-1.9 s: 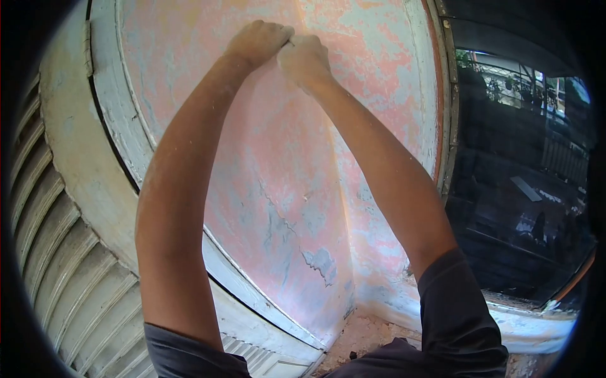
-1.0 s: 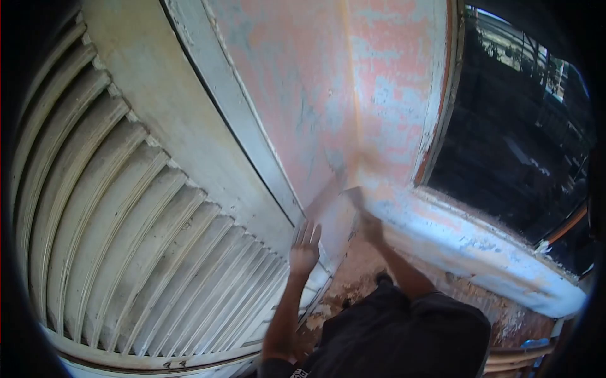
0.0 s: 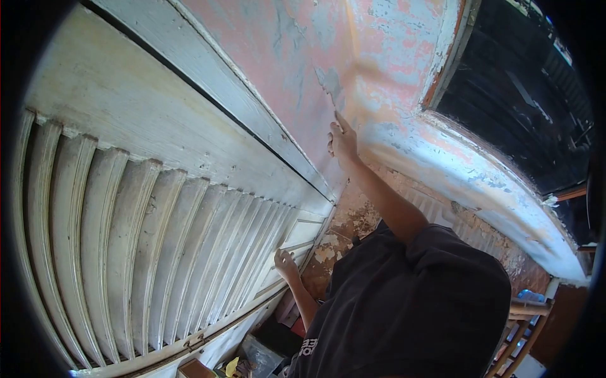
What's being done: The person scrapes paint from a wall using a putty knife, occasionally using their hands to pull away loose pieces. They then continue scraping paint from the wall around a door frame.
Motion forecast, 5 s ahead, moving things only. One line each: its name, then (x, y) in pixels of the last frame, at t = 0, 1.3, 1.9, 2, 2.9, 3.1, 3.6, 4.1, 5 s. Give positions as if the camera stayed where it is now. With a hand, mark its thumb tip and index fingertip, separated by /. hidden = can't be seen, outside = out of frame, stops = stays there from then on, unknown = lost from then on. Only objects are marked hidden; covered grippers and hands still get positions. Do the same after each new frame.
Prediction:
putty knife with wooden handle: (334, 113) (322, 127) (340, 123) (341, 130) (345, 158) (352, 160) (357, 147) (361, 156) (363, 151)
left hand: (283, 253)/(279, 249) (319, 184)/(316, 183) (348, 157)/(317, 161) (349, 157)/(316, 158) (361, 161)/(344, 166) (367, 162)/(350, 167) (376, 152)/(361, 156) (373, 162)/(363, 165) (377, 152)/(362, 158)
right hand: (328, 126)/(331, 115) (342, 142)/(331, 125) (361, 131)/(352, 123) (361, 135)/(351, 126) unknown

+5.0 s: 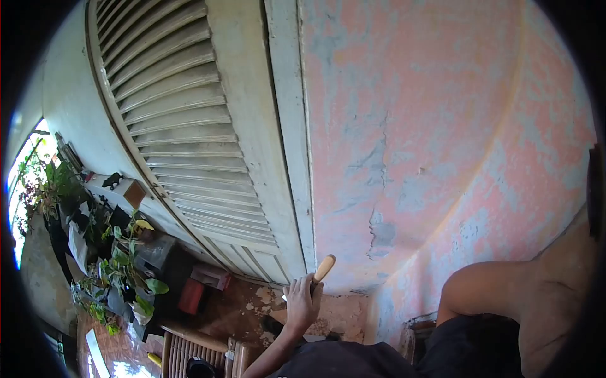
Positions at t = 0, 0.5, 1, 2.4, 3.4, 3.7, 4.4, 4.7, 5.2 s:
putty knife with wooden handle: (319, 274) (338, 284) (330, 255) (364, 107) (352, 99) (356, 93) (371, 154) (359, 144) (353, 118)
left hand: (322, 286)/(314, 276) (337, 295)/(331, 285) (345, 277)/(351, 272) (377, 138)/(372, 127) (360, 137)/(361, 127) (377, 131)/(374, 121) (380, 184)/(376, 175) (363, 176)/(364, 170) (374, 152)/(369, 143)

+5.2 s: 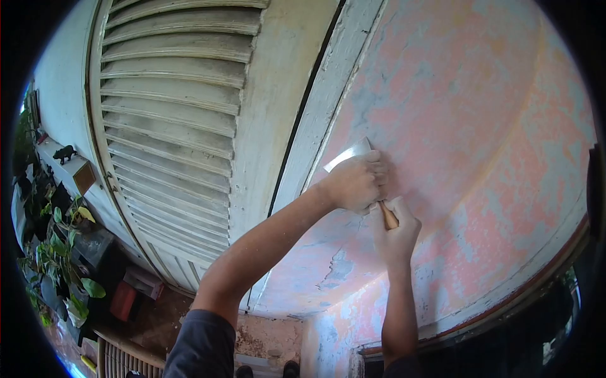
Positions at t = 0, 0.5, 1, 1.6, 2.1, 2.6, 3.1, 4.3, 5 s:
putty knife with wooden handle: (363, 171) (352, 213) (332, 212) (357, 190) (248, 283) (224, 302) (280, 248) (319, 228) (327, 214)
left hand: (371, 204)/(368, 195) (351, 236)/(349, 229) (328, 239)/(326, 234) (379, 220)/(370, 208) (277, 288)/(270, 285) (225, 298)/(225, 284) (283, 260)/(276, 250) (324, 223)/(312, 227) (323, 208)/(334, 221)
right hand: (374, 204)/(386, 212) (353, 244)/(360, 248) (328, 244)/(332, 248) (379, 211)/(385, 207) (264, 298)/(274, 293) (227, 312)/(231, 306) (297, 276)/(299, 270) (320, 256)/(330, 239) (345, 242)/(344, 218)

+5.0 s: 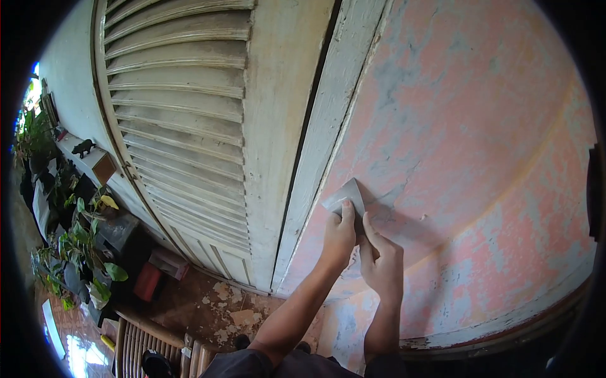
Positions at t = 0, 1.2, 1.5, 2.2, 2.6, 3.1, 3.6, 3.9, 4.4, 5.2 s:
putty knife with wooden handle: (349, 207) (334, 215) (340, 209) (340, 233) (336, 229) (337, 217) (351, 205) (319, 179) (323, 249) (355, 173)
left hand: (345, 199)/(358, 214) (331, 205)/(321, 216) (334, 198)/(328, 210) (336, 235)/(337, 238) (335, 225)/(324, 235) (338, 215)/(324, 227) (348, 196)/(342, 216) (310, 178)/(334, 189) (294, 246)/(291, 229) (352, 197)/(369, 178)
right hand: (367, 240)/(368, 213) (311, 240)/(341, 225) (329, 234)/(353, 215) (328, 260)/(350, 243) (313, 254)/(342, 239) (316, 245)/(347, 229) (348, 235)/(367, 210) (338, 219)/(342, 185) (318, 266)/(335, 251) (347, 214)/(368, 190)

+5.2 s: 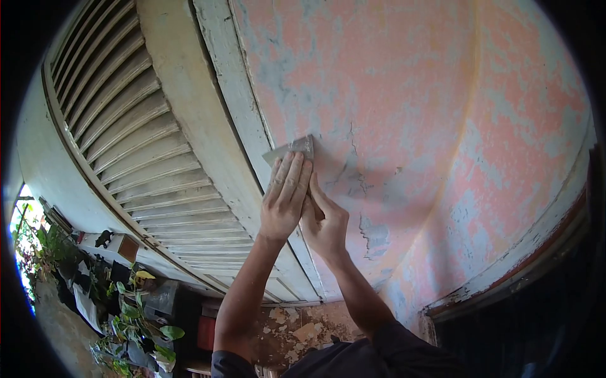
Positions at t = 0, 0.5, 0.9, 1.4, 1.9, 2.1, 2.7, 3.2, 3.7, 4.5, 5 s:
putty knife with wooden handle: (296, 163) (297, 169) (273, 293) (307, 256) (369, 271) (355, 272) (297, 306) (310, 311) (314, 305) (304, 228) (303, 188)
left hand: (305, 184)/(308, 161) (314, 190)/(294, 167) (280, 291)/(270, 287) (316, 265)/(308, 257) (376, 292)/(374, 282) (357, 293)/(360, 282) (302, 314)/(302, 309) (313, 318)/(312, 316) (314, 310)/(317, 309) (303, 224)/(306, 213) (326, 203)/(323, 194)
right hand: (309, 199)/(315, 172) (303, 196)/(298, 171) (280, 299)/(275, 287) (318, 276)/(321, 258) (375, 294)/(381, 281) (359, 295)/(364, 282) (301, 325)/(308, 315) (309, 330)/(319, 322) (310, 328)/(321, 319) (270, 240)/(291, 240) (290, 196)/(302, 192)

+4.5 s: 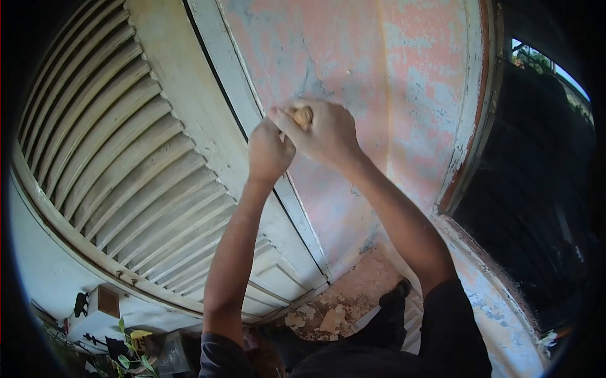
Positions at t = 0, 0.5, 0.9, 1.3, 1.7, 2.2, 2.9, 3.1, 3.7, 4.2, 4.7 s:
putty knife with wooden handle: (297, 119) (279, 94) (306, 109) (327, 158) (305, 173) (298, 189) (308, 187) (310, 168) (326, 147) (311, 166) (293, 107)
left hand: (290, 133)/(289, 121) (305, 101)/(298, 97) (316, 117)/(309, 110) (330, 156)/(329, 144) (295, 185)/(305, 171) (258, 179)/(265, 163) (214, 59)/(203, 35) (214, 61)/(203, 36) (203, 64)/(194, 39) (202, 65)/(193, 41) (201, 66)/(189, 42)
right hand: (275, 119)/(292, 124) (272, 100)/(280, 99) (292, 112)/(301, 111) (316, 155)/(322, 150) (317, 202)/(323, 186) (299, 207)/(304, 184) (299, 190)/(312, 174) (300, 171)/(314, 158) (330, 119)/(324, 133) (302, 170)/(315, 152) (282, 108)/(296, 93)

